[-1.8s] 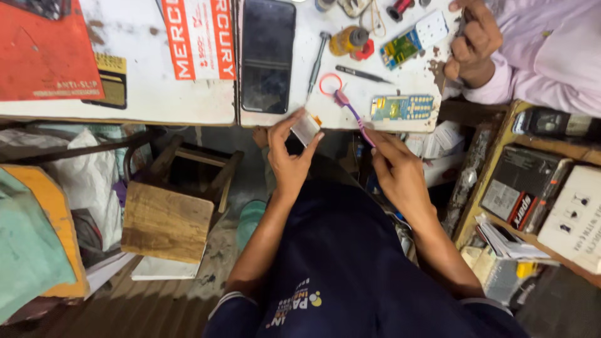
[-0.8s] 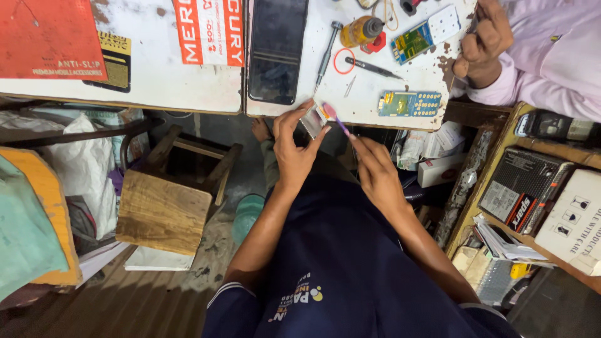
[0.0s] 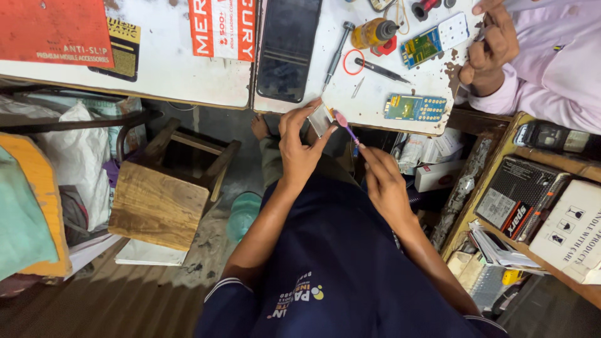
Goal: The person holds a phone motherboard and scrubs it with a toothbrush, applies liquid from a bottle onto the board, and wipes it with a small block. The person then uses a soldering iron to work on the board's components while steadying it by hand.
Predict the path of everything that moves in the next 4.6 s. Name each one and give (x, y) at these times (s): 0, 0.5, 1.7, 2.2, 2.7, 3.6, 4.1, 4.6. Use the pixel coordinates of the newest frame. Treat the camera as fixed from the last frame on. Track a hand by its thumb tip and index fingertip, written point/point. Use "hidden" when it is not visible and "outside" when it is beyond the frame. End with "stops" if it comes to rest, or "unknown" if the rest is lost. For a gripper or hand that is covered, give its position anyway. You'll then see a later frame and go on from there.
pink and purple toothbrush: (356, 141) (361, 115) (341, 96) (341, 96) (341, 96) (341, 96) (341, 96) (350, 152)
small silver phone display with orange ribbon: (320, 120) (314, 122) (304, 124) stops
yellow squeeze bottle with black nozzle: (373, 33) (373, 33) (361, 154) (355, 149) (363, 152) (338, 39) (333, 42) (333, 42)
left hand: (331, 126)/(311, 109) (326, 128)/(306, 110) (317, 131)/(296, 112) stops
right hand: (365, 161)/(359, 141) (371, 149)/(368, 131) (350, 156)/(369, 143) (345, 152)/(363, 139) (353, 154)/(372, 142) (329, 54)/(353, 25) (352, 115)/(361, 95) (353, 168)/(355, 155)

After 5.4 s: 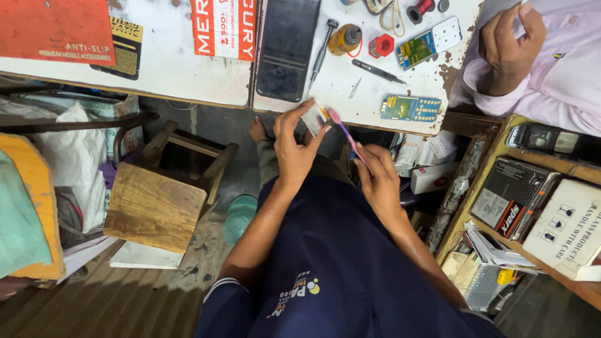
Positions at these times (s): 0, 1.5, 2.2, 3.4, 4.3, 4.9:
pink and purple toothbrush: (350, 140) (341, 129) (341, 132) (345, 134) (352, 147) (371, 131)
small silver phone display with orange ribbon: (315, 118) (313, 119) (312, 120) (313, 119) (312, 119) (306, 138)
left hand: (327, 126)/(307, 107) (325, 127)/(305, 107) (324, 127)/(304, 107) (325, 127)/(305, 106) (325, 126)/(305, 106) (323, 143)/(298, 123)
right hand: (357, 159)/(358, 144) (353, 155)/(353, 139) (351, 156)/(351, 142) (353, 156)/(354, 141) (356, 161)/(357, 146) (376, 156)/(381, 140)

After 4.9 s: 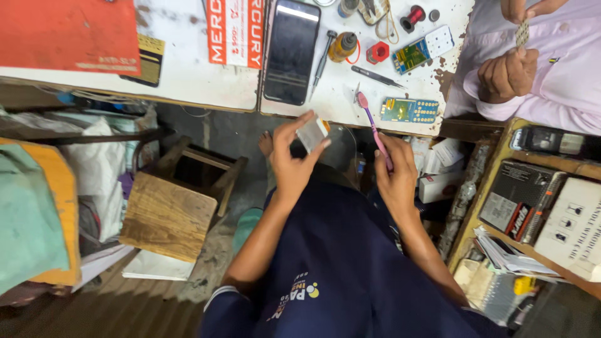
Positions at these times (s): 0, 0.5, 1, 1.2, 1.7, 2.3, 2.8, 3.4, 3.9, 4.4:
pink and purple toothbrush: (375, 131) (308, 73) (302, 38) stops
small silver phone display with orange ribbon: (311, 134) (275, 182) (264, 176) (272, 160) (312, 157) (332, 131) (360, 116) (360, 131) (344, 128) (320, 107)
left hand: (327, 139)/(303, 119) (300, 208)/(250, 188) (294, 201)/(247, 174) (302, 178)/(270, 148) (346, 176)/(327, 144) (371, 146)/(354, 119) (399, 123)/(391, 95) (392, 126)/(389, 98) (384, 130)/(373, 104) (356, 115)/(343, 88)
right hand: (380, 154)/(383, 137) (321, 117)/(310, 93) (331, 151)/(335, 128) (386, 146)/(398, 130) (422, 128)/(440, 99) (422, 128)/(443, 107) (412, 125)/(435, 99) (408, 124)/(434, 98) (423, 130)/(435, 119) (422, 125)/(430, 115)

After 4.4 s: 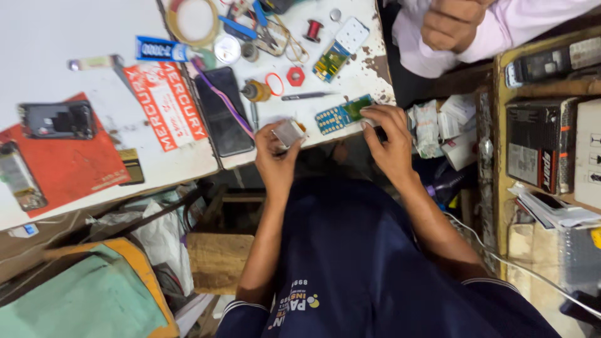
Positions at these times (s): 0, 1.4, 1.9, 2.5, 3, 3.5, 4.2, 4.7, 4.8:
pink and purple toothbrush: (225, 100) (225, 100) (225, 100) (225, 100) (225, 100) (225, 100) (225, 100) (215, 92) (229, 92)
small silver phone display with orange ribbon: (288, 134) (295, 123) stops
yellow squeeze bottle with black nozzle: (255, 91) (394, 158) (371, 180) (340, 179) (338, 181) (370, 155) (359, 91) stops
blue-green phone motherboard with keypad contacts: (344, 115) (341, 115) (315, 136) (271, 148) (267, 147) (262, 146) (224, 164) (206, 174) (207, 171)
left hand: (302, 139)/(277, 123) (340, 135)/(330, 104) (310, 155)/(299, 122) (277, 169)/(253, 137) (272, 166)/(249, 136) (267, 165)/(242, 136) (230, 179)/(203, 156) (215, 189)/(187, 168) (217, 186)/(189, 164)
right hand: (365, 125)/(365, 113) (377, 159)/(400, 152) (352, 182)/(378, 170) (322, 183)/(341, 166) (321, 184)/(341, 169) (353, 159)/(378, 145) (360, 108)/(387, 94) (214, 104)/(201, 80) (227, 114)/(215, 94)

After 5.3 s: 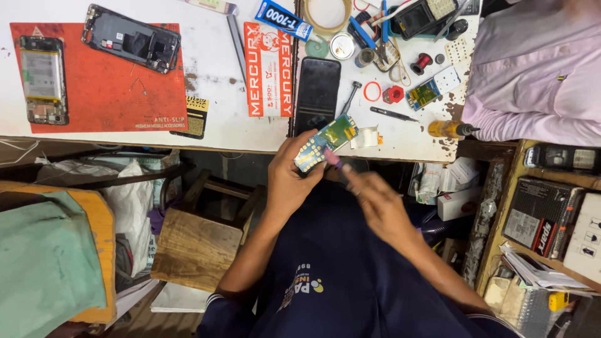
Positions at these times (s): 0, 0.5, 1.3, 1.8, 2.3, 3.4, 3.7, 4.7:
pink and purple toothbrush: (348, 175) (356, 168) (354, 167) (354, 172) (374, 163) (406, 138) stops
yellow squeeze bottle with black nozzle: (448, 130) (448, 130) (448, 130) (448, 130) (448, 130) (448, 130) (457, 135) (435, 200)
blue-green phone motherboard with keypad contacts: (325, 144) (328, 146) (333, 149) (338, 148) (345, 148) (337, 144) (347, 148) (381, 152)
left hand: (324, 162)/(314, 131) (326, 163)/(317, 133) (331, 170)/(323, 138) (337, 167)/(333, 137) (343, 167)/(339, 136) (337, 165)/(328, 130) (345, 167)/(336, 134) (373, 166)/(374, 137)
right hand: (364, 190)/(351, 163) (364, 191)/(354, 165) (365, 196)/(355, 170) (371, 195)/(361, 168) (379, 194)/(369, 167) (429, 142)/(470, 140) (438, 122)/(467, 114) (414, 198)/(446, 190)

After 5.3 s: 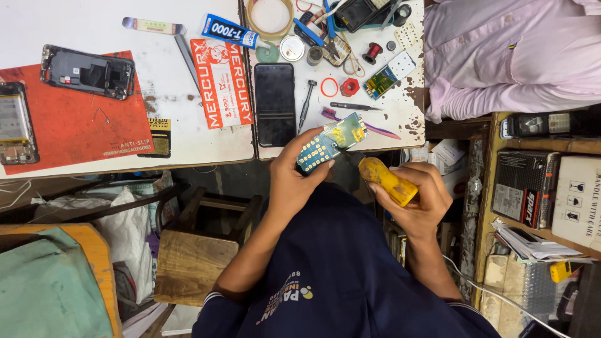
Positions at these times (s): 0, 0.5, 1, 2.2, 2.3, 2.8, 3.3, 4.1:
yellow squeeze bottle with black nozzle: (388, 181) (413, 170) (414, 108) stops
right hand: (373, 182)/(398, 170) (400, 172)/(425, 162) (401, 104)/(431, 84) (344, 177)/(334, 160) (344, 178)/(334, 158) stops

